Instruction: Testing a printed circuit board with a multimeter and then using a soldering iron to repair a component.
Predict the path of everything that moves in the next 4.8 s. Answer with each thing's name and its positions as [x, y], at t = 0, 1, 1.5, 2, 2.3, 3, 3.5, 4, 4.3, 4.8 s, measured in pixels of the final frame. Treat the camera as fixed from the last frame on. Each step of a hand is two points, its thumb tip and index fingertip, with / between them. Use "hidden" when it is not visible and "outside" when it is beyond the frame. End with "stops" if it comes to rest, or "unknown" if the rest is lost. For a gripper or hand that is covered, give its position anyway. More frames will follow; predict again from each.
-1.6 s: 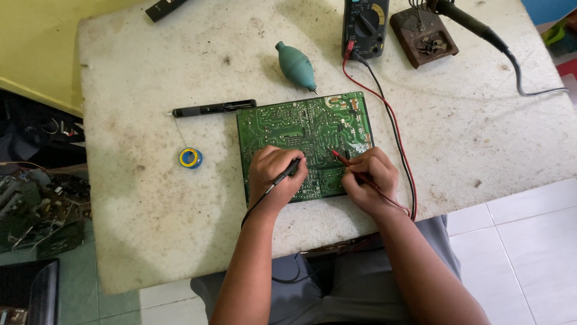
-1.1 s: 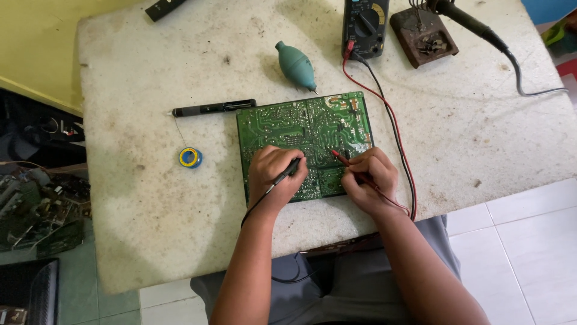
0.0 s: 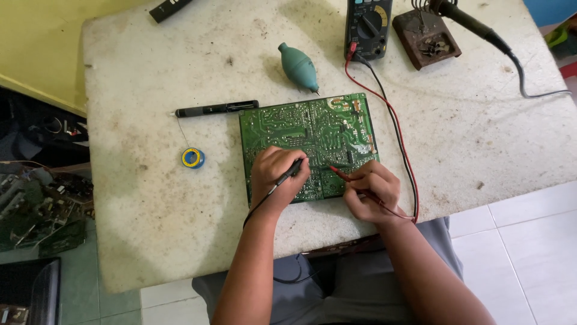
black multimeter probe: [288, 173] [289, 173] [289, 173] [291, 196] [295, 198] stops
left hand: [307, 158]/[307, 160] [306, 157]/[306, 159] [305, 158]/[306, 159] [310, 181]/[310, 181] [312, 179]/[311, 177] [305, 177]/[306, 177] stops

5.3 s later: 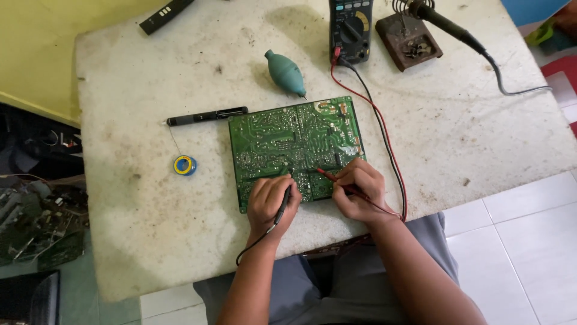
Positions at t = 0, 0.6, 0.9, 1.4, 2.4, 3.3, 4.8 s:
red multimeter probe: [334, 179] [334, 179] [383, 142] [373, 150] stops
right hand: [337, 181]/[341, 184] [336, 181]/[339, 185] [393, 149]/[404, 154] [375, 156]/[388, 158] [371, 156]/[380, 157] stops

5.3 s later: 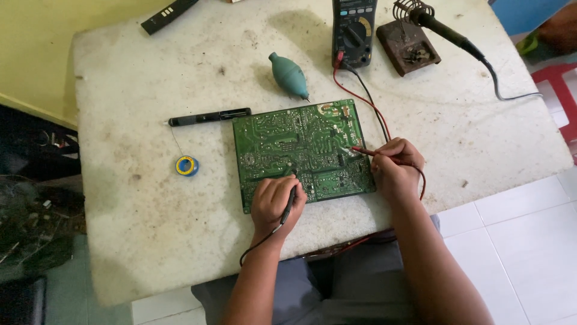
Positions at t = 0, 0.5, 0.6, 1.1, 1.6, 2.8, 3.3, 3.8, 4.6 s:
red multimeter probe: [371, 153] [370, 153] [370, 152] [370, 153] [378, 176] [373, 175] [374, 175] [375, 174] [441, 129]
black multimeter probe: [288, 206] [288, 205] [288, 205] [288, 205] [288, 205] [288, 205] [288, 205] [285, 208] [211, 189]
left hand: [298, 183]/[298, 182] [298, 182]/[298, 182] [297, 182]/[298, 182] [297, 183]/[297, 182] [297, 183]/[297, 181] [297, 183]/[297, 183] [297, 183]/[298, 181] [297, 184]/[297, 182] [223, 174]/[225, 175]
right hand: [373, 158]/[382, 157] [373, 158]/[382, 156] [373, 158]/[382, 156] [374, 157]/[384, 157] [383, 180]/[392, 179] [381, 177]/[390, 179] [381, 178]/[389, 178] [378, 176]/[388, 177] [432, 125]/[439, 132]

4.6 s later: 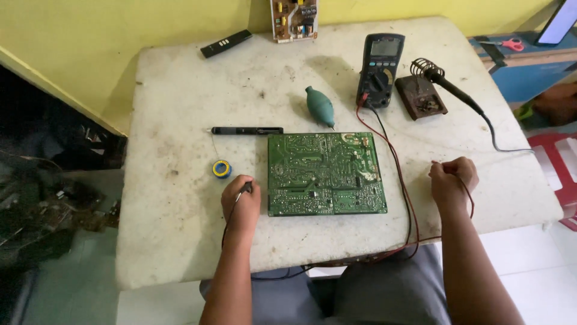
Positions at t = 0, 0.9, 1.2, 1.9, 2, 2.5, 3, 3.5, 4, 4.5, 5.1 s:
green printed circuit board: [325, 172] [325, 172] [325, 172] [326, 174] [324, 179] [331, 194] [335, 198] [336, 196] [336, 195] [338, 200] [338, 193]
black multimeter probe: [243, 190] [246, 192] [215, 176] [245, 188] stops
black-handled soldering iron: [454, 91] [454, 91] [454, 91] [454, 91] [454, 91] [454, 91] [454, 91] [474, 83] [514, 101] [537, 249] [428, 231]
left hand: [251, 181]/[253, 182] [254, 181]/[254, 180] [228, 170]/[224, 166] [297, 215]/[289, 216] [294, 209]/[271, 210] [296, 159]/[274, 162] [285, 187]/[272, 177] [287, 193]/[281, 179] [289, 192]/[282, 178] [300, 172]/[299, 170] [301, 185]/[298, 163]

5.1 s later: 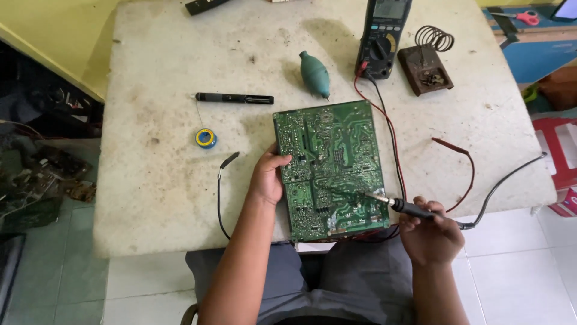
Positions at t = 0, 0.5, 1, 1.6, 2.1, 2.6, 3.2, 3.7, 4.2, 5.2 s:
black-handled soldering iron: [421, 212] [404, 187] [399, 185] [393, 181] [379, 189] [395, 187] [388, 188] [385, 187] [385, 187] [398, 181]
left hand: [291, 159]/[290, 136] [278, 153]/[278, 133] [269, 159]/[271, 145] [272, 162]/[274, 146] [274, 161]/[275, 144] [274, 162]/[275, 145] [273, 168]/[272, 148] [275, 172]/[272, 153] stops
right hand: [436, 220]/[432, 206] [416, 193]/[412, 182] [409, 191]/[400, 178] [397, 190]/[397, 178] [374, 198]/[375, 190] [382, 191]/[389, 187] [374, 194]/[383, 190] [369, 193]/[380, 189] [368, 193]/[378, 189] [394, 187]/[397, 181]

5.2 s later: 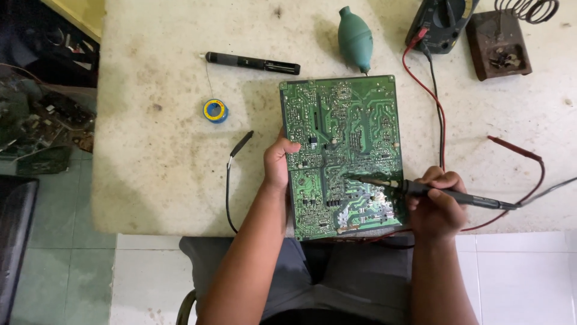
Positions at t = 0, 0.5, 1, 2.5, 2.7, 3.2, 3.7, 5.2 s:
black-handled soldering iron: [442, 194] [444, 195] [443, 196] [442, 195] [442, 194] [442, 194] [446, 193] [466, 200]
right hand: [431, 195]/[437, 188] [434, 195]/[438, 188] [428, 196]/[434, 192] [423, 194]/[430, 191] [422, 193]/[430, 191] [421, 193]/[430, 189] [433, 193]/[440, 189] [458, 200]/[463, 197]

